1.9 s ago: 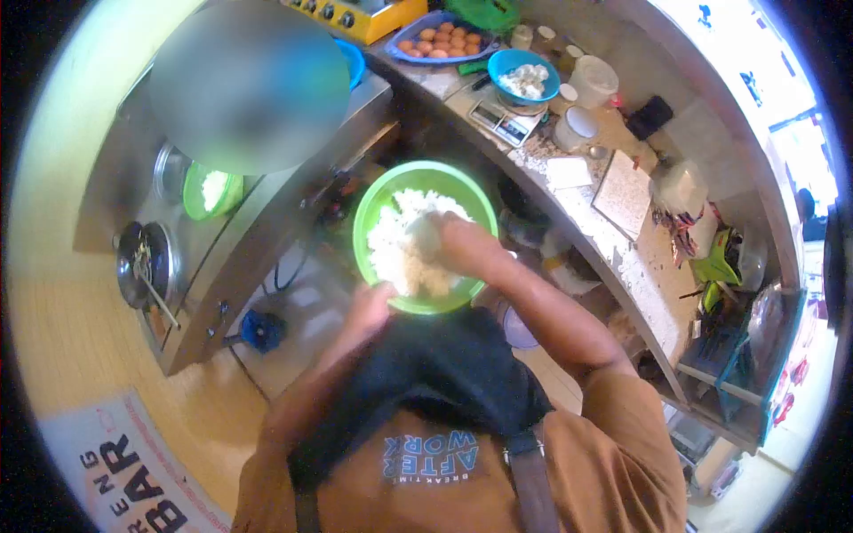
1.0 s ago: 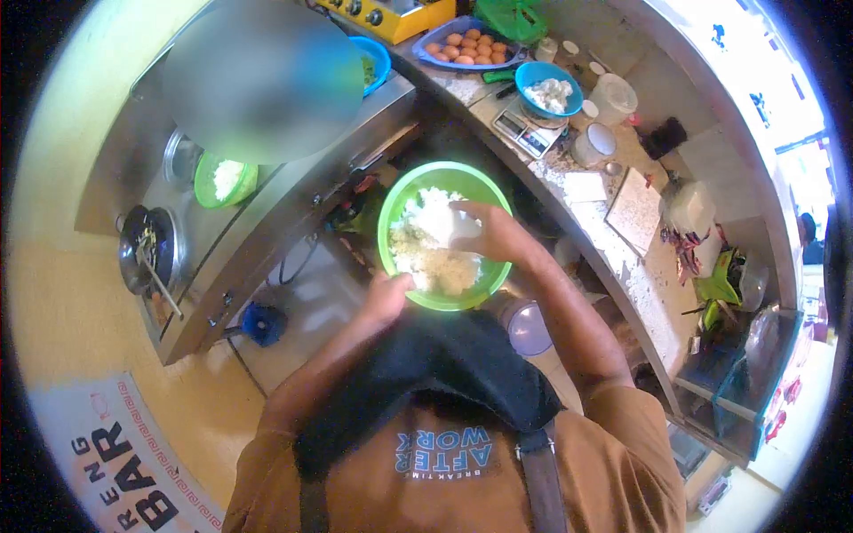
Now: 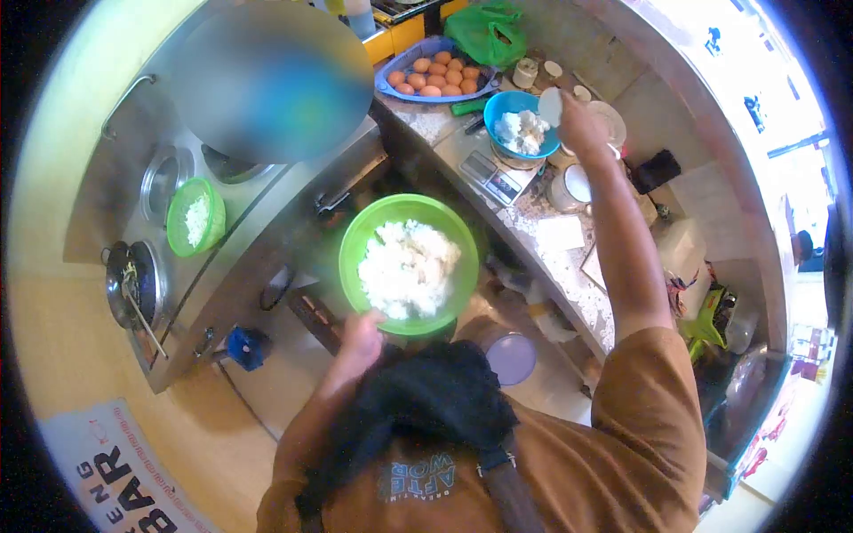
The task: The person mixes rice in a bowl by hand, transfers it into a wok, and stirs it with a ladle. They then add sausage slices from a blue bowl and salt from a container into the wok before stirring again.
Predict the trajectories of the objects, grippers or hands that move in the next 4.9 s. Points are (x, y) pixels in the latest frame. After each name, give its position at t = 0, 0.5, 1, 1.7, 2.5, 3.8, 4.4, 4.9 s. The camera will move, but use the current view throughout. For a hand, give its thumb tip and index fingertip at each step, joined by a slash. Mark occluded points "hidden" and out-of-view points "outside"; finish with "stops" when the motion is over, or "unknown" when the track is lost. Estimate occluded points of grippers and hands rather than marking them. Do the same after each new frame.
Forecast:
green bowl of rice: (409, 264) (412, 284) (425, 295) (436, 295) (447, 262) (442, 294) (453, 276) (442, 272)
white rice paddle: (552, 108) (423, 288) (443, 301) (447, 277) stops
left hand: (380, 313)/(381, 288) (384, 322)/(385, 304) (390, 333)/(389, 307) (403, 331)/(403, 300) (414, 301)/(414, 274) (405, 320)/(409, 300) (375, 424)/(381, 406) (342, 367)/(311, 345)
right hand: (564, 123)/(562, 93) (446, 305)/(444, 275) (453, 282)/(445, 267) (462, 281)/(461, 275) (479, 228)/(478, 216) (482, 300)/(482, 292) (481, 290)/(483, 285) (464, 270)/(470, 261)

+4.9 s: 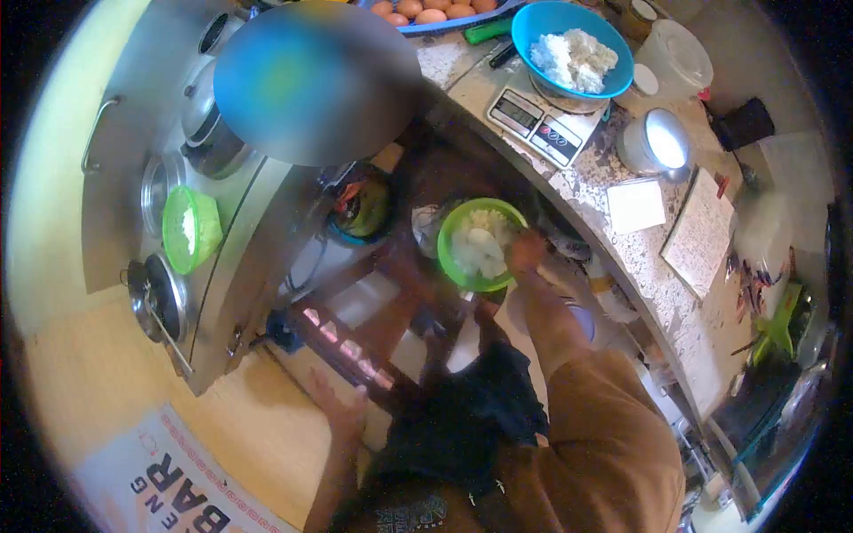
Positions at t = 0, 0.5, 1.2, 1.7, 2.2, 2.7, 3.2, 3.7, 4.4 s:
blue plastic bowl: (572, 51) (572, 51) (572, 51) (572, 51) (572, 51) (572, 49) (576, 46) (499, 18) (113, 327)
metal ladle with wooden handle: (163, 330) (163, 330) (163, 330) (163, 330) (163, 330) (163, 330) (163, 330) (160, 344) (157, 363)
left hand: (361, 388)/(324, 364) (369, 373)/(332, 351) (372, 372)/(334, 346) (369, 373)/(336, 348) (367, 372)/(331, 348) (367, 370)/(332, 348) (343, 406)/(303, 397) (289, 434)/(286, 434) (153, 371)/(156, 370)
right hand: (511, 239)/(517, 227) (494, 231)/(498, 229) (495, 232)/(494, 226) (502, 231)/(501, 224) (601, 32)/(596, 19) (610, 60)/(612, 39) (593, 67)/(586, 74) (503, 101)/(498, 89) (118, 325)/(107, 300)

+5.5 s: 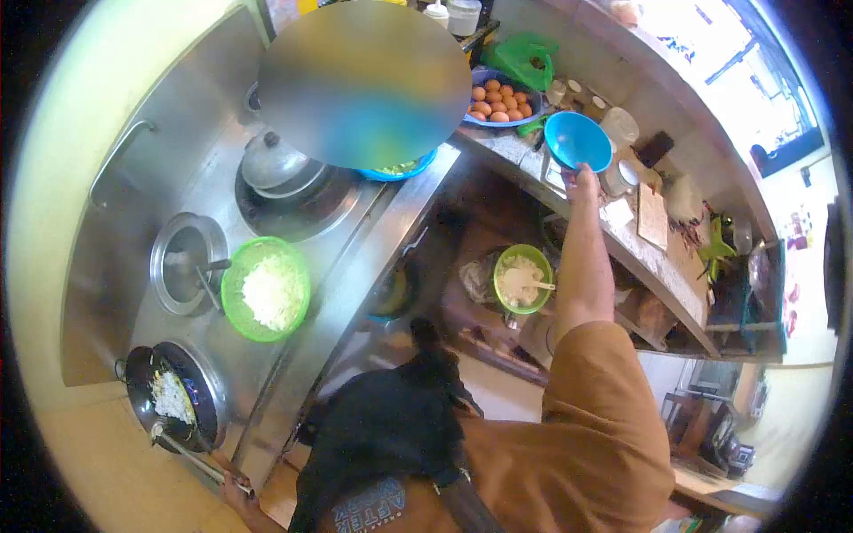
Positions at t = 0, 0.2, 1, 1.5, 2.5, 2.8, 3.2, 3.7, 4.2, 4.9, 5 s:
blue plastic bowl: (578, 143) (582, 137) (568, 127) stops
metal ladle with wooden handle: (195, 460) (194, 437) (177, 452) (154, 447) (141, 443) (158, 449) (154, 431) (151, 451) (144, 434) (160, 437) (147, 429)
left hand: (221, 463)/(228, 468) (226, 449)/(233, 453) (202, 464)/(192, 449) (163, 436)/(162, 426) (139, 431)/(144, 428) (152, 428)/(162, 434) (148, 415)/(157, 417) (147, 433)/(157, 442) (145, 422)/(150, 424) (161, 418)/(163, 417) (147, 413)/(152, 415)
right hand: (576, 157)/(579, 158) (575, 160)/(582, 151) (211, 460)/(180, 458) (156, 483)/(153, 470) (133, 468)/(135, 466) (151, 474)/(151, 470) (150, 451)/(150, 452) (151, 476)/(150, 472) (137, 458)/(139, 457) (161, 463)/(159, 462) (146, 458)/(143, 457)

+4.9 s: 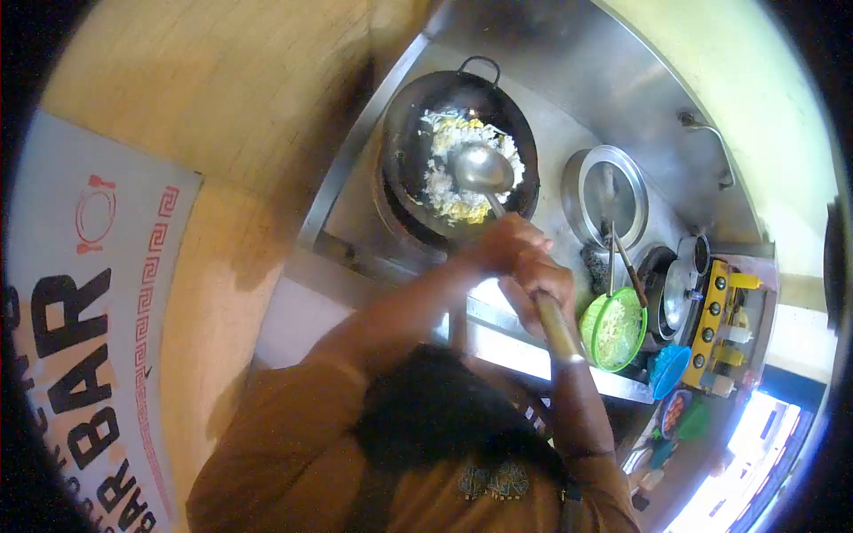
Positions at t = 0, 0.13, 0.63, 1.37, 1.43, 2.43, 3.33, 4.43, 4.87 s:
metal ladle with wooden handle: (513, 233) (539, 221) (515, 229) (536, 214) (518, 223) (503, 279) (526, 276) (514, 217) (520, 245)
left hand: (552, 249)/(543, 243) (565, 231)/(550, 227) (476, 279)/(460, 248) (454, 297)/(454, 303) (456, 296)/(454, 301) (451, 306)/(443, 311) (539, 313)/(554, 289) (539, 210)/(518, 210) (549, 234)/(522, 236)
right hand: (516, 273)/(537, 288) (534, 250)/(557, 265) (511, 283)/(522, 266) (541, 261)/(549, 219) (536, 276)/(536, 235) (521, 339)/(523, 298) (538, 345)/(544, 303) (516, 253)/(535, 267) (522, 295)/(551, 307)

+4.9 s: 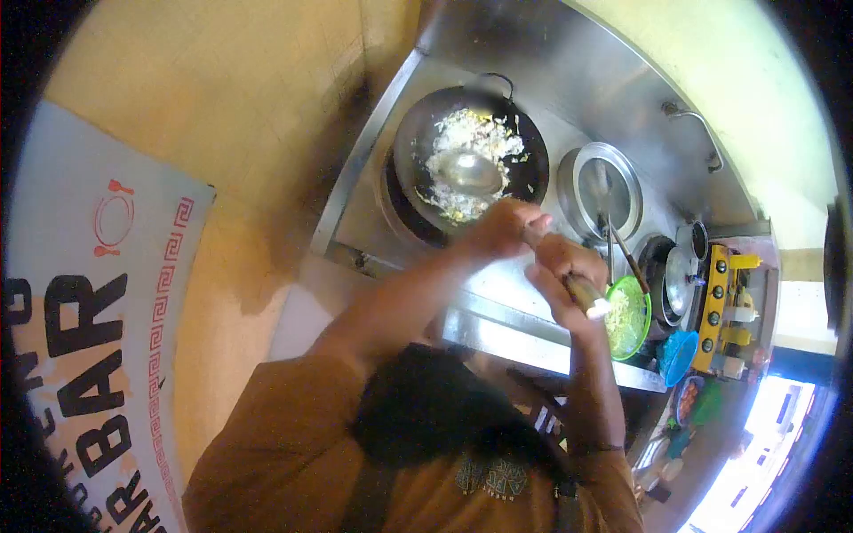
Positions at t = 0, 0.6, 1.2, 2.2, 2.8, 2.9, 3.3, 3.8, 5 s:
metal ladle with wooden handle: (524, 229) (515, 200) (521, 247) (509, 231) (521, 224) (513, 216) (519, 178) (517, 180) (510, 237)
left hand: (549, 220)/(524, 225) (535, 185)/(514, 191) (557, 241)/(538, 245) (540, 220)/(519, 224) (556, 253)/(531, 243) (554, 247)/(530, 237) (554, 198)/(533, 195) (556, 196)/(539, 191) (549, 259)/(528, 259)
right hand: (530, 269)/(557, 278) (508, 238)/(533, 246) (534, 293)/(558, 303) (519, 271)/(540, 279) (509, 280)/(538, 285) (506, 271)/(532, 274) (521, 205)/(546, 219) (527, 212)/(545, 224) (514, 292)/(541, 298)

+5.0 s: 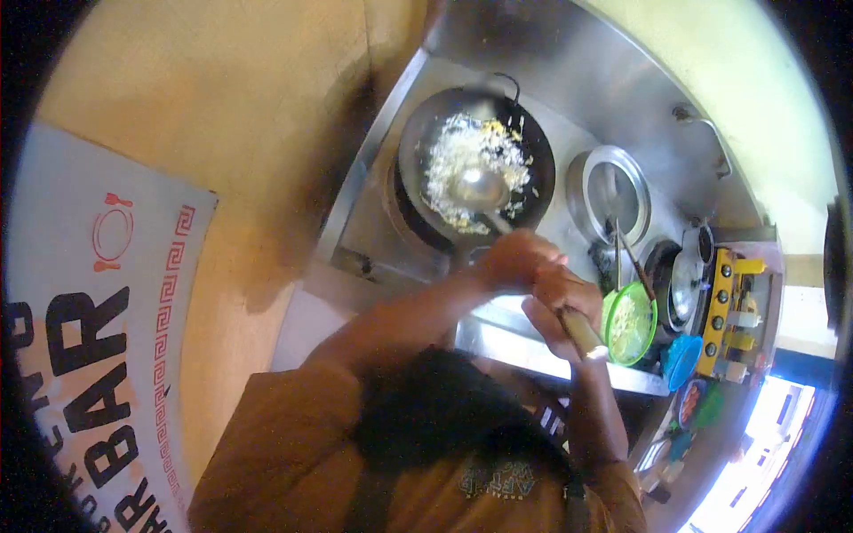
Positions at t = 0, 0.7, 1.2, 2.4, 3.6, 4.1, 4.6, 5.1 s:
metal ladle with wooden handle: (522, 253) (520, 211) (512, 241) (531, 244) (530, 223) (540, 236) (548, 240) (510, 206)
left hand: (560, 273)/(539, 272) (558, 216)/(536, 218) (548, 264)/(535, 260) (567, 267)/(551, 263) (559, 233)/(540, 232) (574, 251)/(550, 248) (567, 253)/(554, 252) (534, 217)/(535, 210)
right hand: (527, 312)/(553, 319) (523, 244)/(546, 254) (517, 291)/(538, 301) (541, 286)/(562, 296) (528, 264)/(554, 274) (552, 264)/(574, 280) (545, 275)/(569, 284) (506, 247)/(529, 253)

